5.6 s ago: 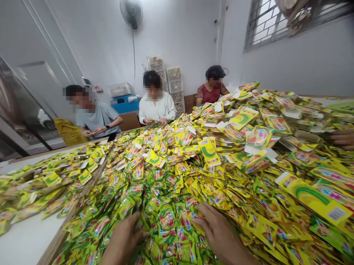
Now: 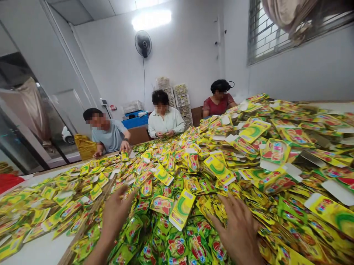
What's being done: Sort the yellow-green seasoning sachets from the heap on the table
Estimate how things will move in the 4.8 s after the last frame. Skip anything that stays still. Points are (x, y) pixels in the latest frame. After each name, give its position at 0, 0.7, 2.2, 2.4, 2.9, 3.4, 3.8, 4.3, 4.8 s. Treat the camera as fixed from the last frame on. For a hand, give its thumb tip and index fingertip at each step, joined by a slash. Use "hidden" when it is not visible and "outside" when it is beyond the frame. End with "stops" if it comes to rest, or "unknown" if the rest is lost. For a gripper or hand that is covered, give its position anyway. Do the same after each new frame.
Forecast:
yellow-green carton: (162, 205) (166, 211) (180, 252) (176, 252) (174, 249) (176, 255) (180, 260) (184, 260) (183, 254)
yellow seasoning sachet: hidden hidden (194, 225) (191, 229) (192, 224) (193, 234) hidden hidden hidden
green seasoning sachet: hidden hidden hidden hidden hidden (215, 231) (202, 245) (204, 250) (202, 228)
right hand: (211, 212)/(215, 198) (209, 210)/(207, 214) (196, 219)/(205, 226) (193, 227)/(205, 234) (217, 245)/(217, 236) (219, 231)/(214, 212) (201, 235)/(195, 230) (202, 241)/(196, 239) (205, 221)/(206, 224)

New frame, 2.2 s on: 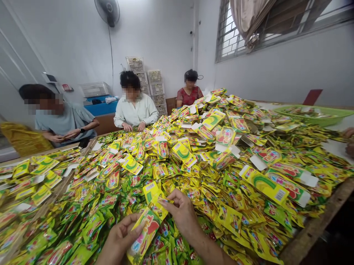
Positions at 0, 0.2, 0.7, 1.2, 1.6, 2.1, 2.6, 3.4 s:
yellow-green carton: (143, 235) (140, 236) (138, 234) (141, 237) (144, 242) (148, 240) (147, 235) (153, 236)
yellow seasoning sachet: (159, 207) (156, 210) (157, 207) (158, 215) hidden hidden hidden hidden
green seasoning sachet: hidden hidden hidden (178, 207) (165, 222) (167, 225) (166, 207) (164, 215)
left hand: (148, 227)/(147, 219) (145, 225)/(145, 219) (142, 221)/(141, 217) (145, 223)/(143, 224) (148, 227)/(148, 227) (152, 226)/(152, 225) (147, 221)/(147, 221) (153, 225)/(153, 217)
right hand: (161, 201)/(170, 205) (158, 208)/(169, 211) (179, 218)/(180, 211) (181, 206)/(179, 191) (165, 214)/(160, 211) (166, 218)/(161, 218) (169, 200)/(170, 203) (163, 214)/(168, 216)

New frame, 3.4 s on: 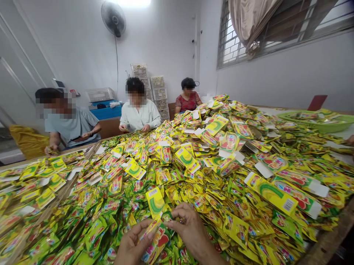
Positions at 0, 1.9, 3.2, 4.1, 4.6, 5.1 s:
yellow-green carton: (155, 202) (155, 202) (155, 202) (162, 203) (164, 231) (165, 234)
bunch of yellow and green sachets: hidden hidden (178, 190) (175, 198) (173, 203) (175, 208)
right hand: (167, 221)/(171, 223) (166, 186)/(157, 179) unknown

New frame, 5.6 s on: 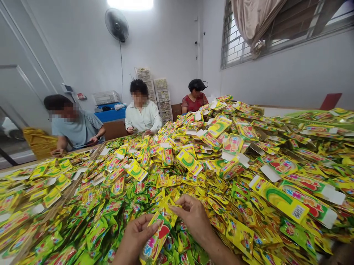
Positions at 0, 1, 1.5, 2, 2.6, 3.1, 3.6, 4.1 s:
yellow-green carton: (157, 238) (160, 234) (163, 219) hidden hidden hidden hidden hidden
left hand: (160, 223)/(162, 221) (162, 223)/(163, 219) (165, 229)/(165, 217) unknown
right hand: (170, 208)/(177, 212) (167, 212)/(170, 220) (160, 223)/(160, 223) (173, 202)/(171, 197) (170, 206)/(171, 204) (167, 210)/(169, 209) (169, 208)/(169, 208) (166, 216)/(164, 203)

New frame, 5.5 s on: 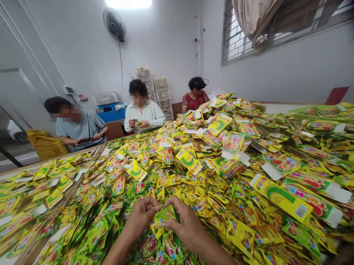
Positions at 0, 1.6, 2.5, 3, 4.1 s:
yellow-green carton: (189, 161) (189, 161) (192, 155) (177, 180) (162, 223)
bunch of yellow and green sachets: (165, 218) (174, 203) (189, 193) (197, 187) (180, 204)
left hand: (164, 205)/(159, 210) (173, 209)/(170, 199) (187, 168)/(195, 155) (175, 185)/(177, 180) (164, 216)/(164, 217)
right hand: (168, 221)/(167, 208) (176, 201)/(175, 196) unknown

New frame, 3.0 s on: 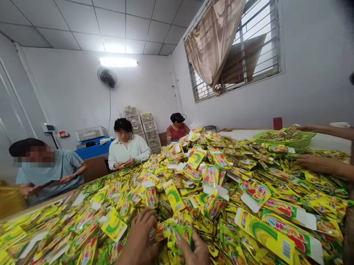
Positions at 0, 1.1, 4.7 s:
yellow-green carton: (159, 230) outside hidden
bunch of yellow and green sachets: (180, 237) outside hidden
left hand: (157, 239)/(158, 231) outside unknown
right hand: (178, 229)/(178, 227) outside/(165, 264) unknown

